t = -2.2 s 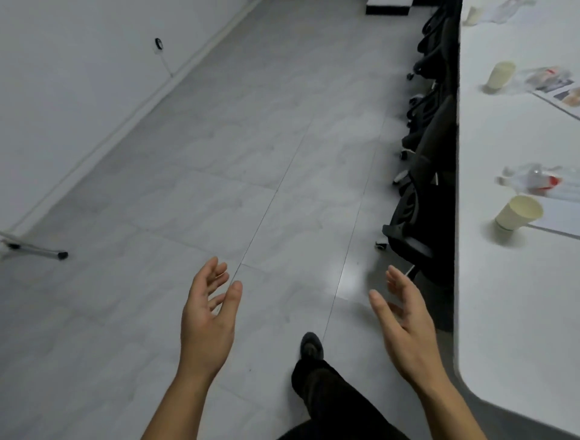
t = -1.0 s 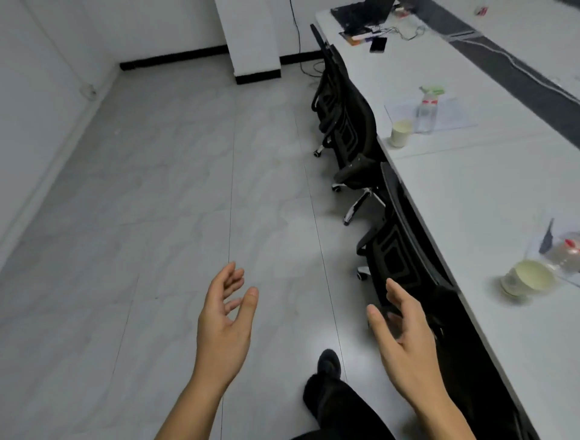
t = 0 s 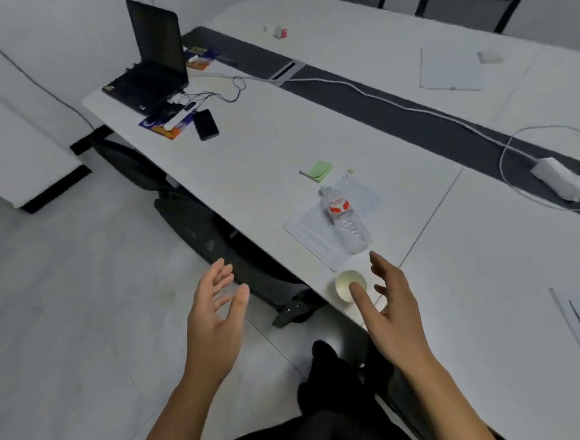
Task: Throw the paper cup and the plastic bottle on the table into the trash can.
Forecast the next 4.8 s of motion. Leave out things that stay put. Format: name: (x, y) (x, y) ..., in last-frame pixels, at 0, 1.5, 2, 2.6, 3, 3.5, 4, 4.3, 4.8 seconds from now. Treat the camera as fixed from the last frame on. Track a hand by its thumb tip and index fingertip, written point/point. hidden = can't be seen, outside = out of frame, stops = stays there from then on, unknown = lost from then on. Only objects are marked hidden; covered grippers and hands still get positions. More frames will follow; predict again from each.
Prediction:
paper cup: (350, 286) (369, 257) outside hidden hidden hidden hidden hidden hidden
clear plastic bottle: (345, 220) (302, 160) (336, 296) hidden hidden hidden hidden hidden hidden
left hand: (243, 287)/(226, 259) (310, 180)/(303, 142) (360, 304)/(385, 265) unknown
right hand: (355, 286)/(371, 252) (345, 248)/(389, 239) outside unknown

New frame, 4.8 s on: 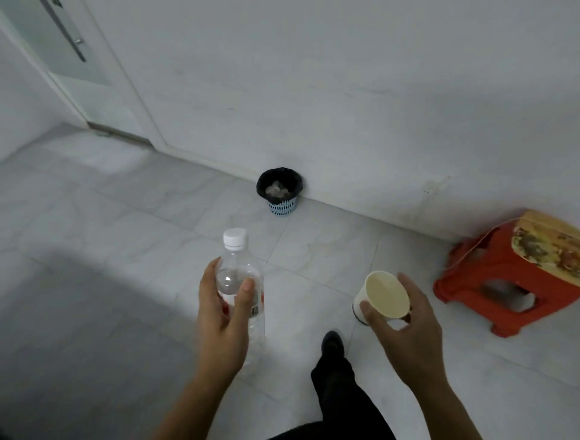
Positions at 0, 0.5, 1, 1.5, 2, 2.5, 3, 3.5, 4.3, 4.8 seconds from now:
paper cup: (382, 297) (318, 124) (288, 85) (282, 159) (282, 172) (282, 172) (282, 172) hidden hidden hidden
clear plastic bottle: (240, 292) (250, 85) (239, 40) (254, 123) (263, 160) (276, 161) (268, 135) (268, 135) hidden hidden
left hand: (247, 282)/(227, 257) (242, 122)/(231, 122) (239, 78)/(231, 85) (258, 142)/(247, 142) (267, 169)/(257, 171) (277, 173)/(272, 169) (261, 175)/(255, 176) (219, 89)/(213, 90) (349, 201)/(351, 223) outside
right hand: (364, 307)/(396, 271) (308, 135)/(323, 114) (283, 95)/(292, 82) (278, 164)/(284, 158) (287, 191)/(291, 183) (287, 191)/(291, 185) (288, 172)/(291, 172) (258, 76)/(254, 79) (282, 162)/(255, 162) (292, 341)/(248, 369)

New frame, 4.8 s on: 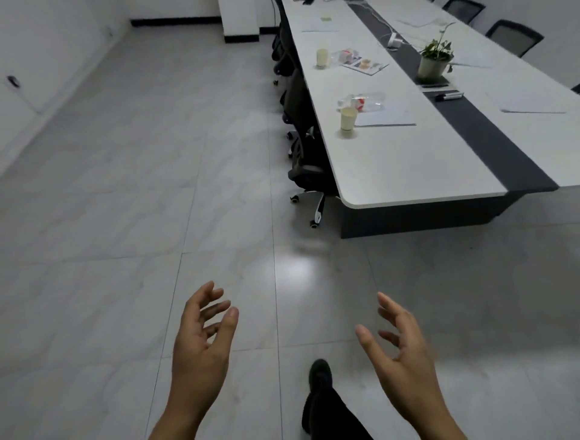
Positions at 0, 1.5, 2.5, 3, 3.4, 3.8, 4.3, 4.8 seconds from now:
paper cup: (323, 58) (323, 58) (323, 58) (321, 58) (317, 28) (300, 5) outside (209, 19)
clear plastic bottle: (343, 57) (343, 57) (343, 57) (344, 56) (347, 40) (310, 18) (253, 17) (165, 46)
left hand: (232, 311)/(218, 285) (232, 14)/(228, 10) (305, 27)/(313, 23) (321, 52)/(327, 51) (318, 26)/(320, 21) (297, 4)/outside outside (195, 12)/(214, 12)
right hand: (363, 334)/(379, 295) (261, 33)/(268, 25) (320, 29)/(332, 30) (335, 50)/(346, 60) (335, 35)/(344, 42) (300, 18)/(309, 13) (249, 16)/(250, 15) (172, 42)/(157, 44)

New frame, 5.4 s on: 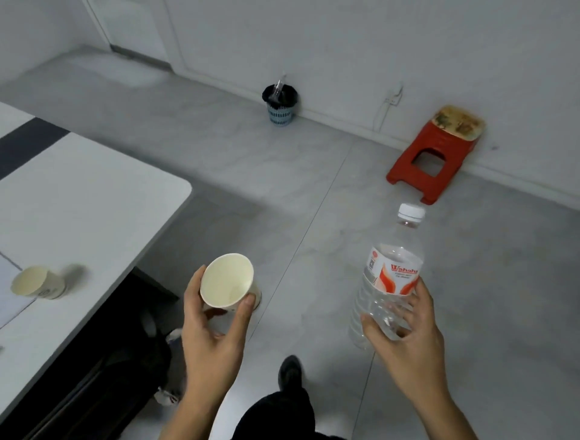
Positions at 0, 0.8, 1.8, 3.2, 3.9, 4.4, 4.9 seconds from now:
paper cup: (229, 282) (306, 26) outside (287, 87) (287, 87) hidden hidden
clear plastic bottle: (388, 277) (380, 27) outside (292, 73) (283, 74) (283, 74) hidden
left hand: (250, 304)/(212, 267) (317, 32)/(294, 27) outside (285, 94)/(281, 90) (274, 88)/(269, 88) (256, 15)/(247, 17) outside
right hand: (359, 324)/(404, 275) (365, 57)/(383, 40) outside (292, 85)/(298, 82) (286, 84)/(289, 86) (279, 9)/(280, 9) outside

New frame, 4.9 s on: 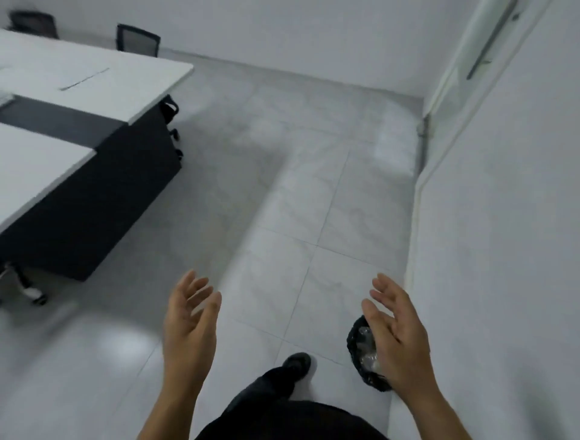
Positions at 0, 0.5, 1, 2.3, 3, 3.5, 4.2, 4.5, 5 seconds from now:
left hand: (217, 295)/(198, 269) outside outside outside outside outside outside outside outside
right hand: (369, 305)/(376, 276) (87, 400)/(93, 354) outside outside outside outside outside outside outside

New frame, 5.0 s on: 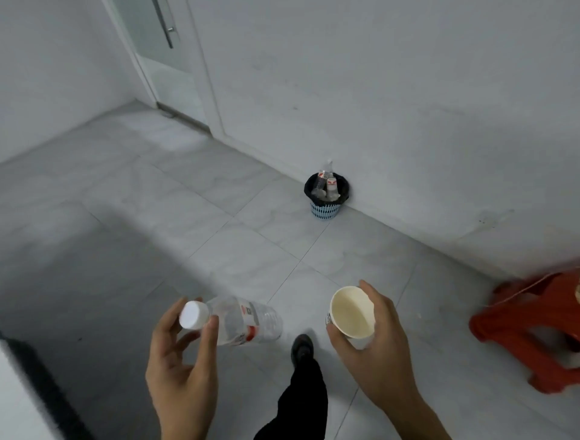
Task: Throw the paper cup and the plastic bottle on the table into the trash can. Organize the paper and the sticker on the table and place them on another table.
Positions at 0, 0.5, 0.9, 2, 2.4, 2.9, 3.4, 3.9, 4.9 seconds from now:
paper cup: (352, 313) (398, 146) (385, 107) (343, 181) (340, 186) (341, 184) (341, 184) hidden hidden
clear plastic bottle: (236, 320) (316, 116) (338, 87) (321, 173) (316, 179) (317, 178) (317, 178) hidden hidden
left hand: (218, 315)/(189, 299) (309, 106)/(299, 94) (333, 84)/(328, 72) (319, 172)/(314, 170) (313, 178)/(308, 176) (316, 167)/(310, 166) (299, 80)/(291, 76) (317, 79)/(299, 76) (230, 171)/(201, 172)
right hand: (327, 328)/(358, 284) (381, 149)/(406, 128) (375, 107)/(391, 95) (339, 183)/(345, 175) (335, 189)/(340, 181) (343, 175)/(348, 171) (342, 68)/(341, 69) (336, 61)/(326, 61) (245, 120)/(228, 110)

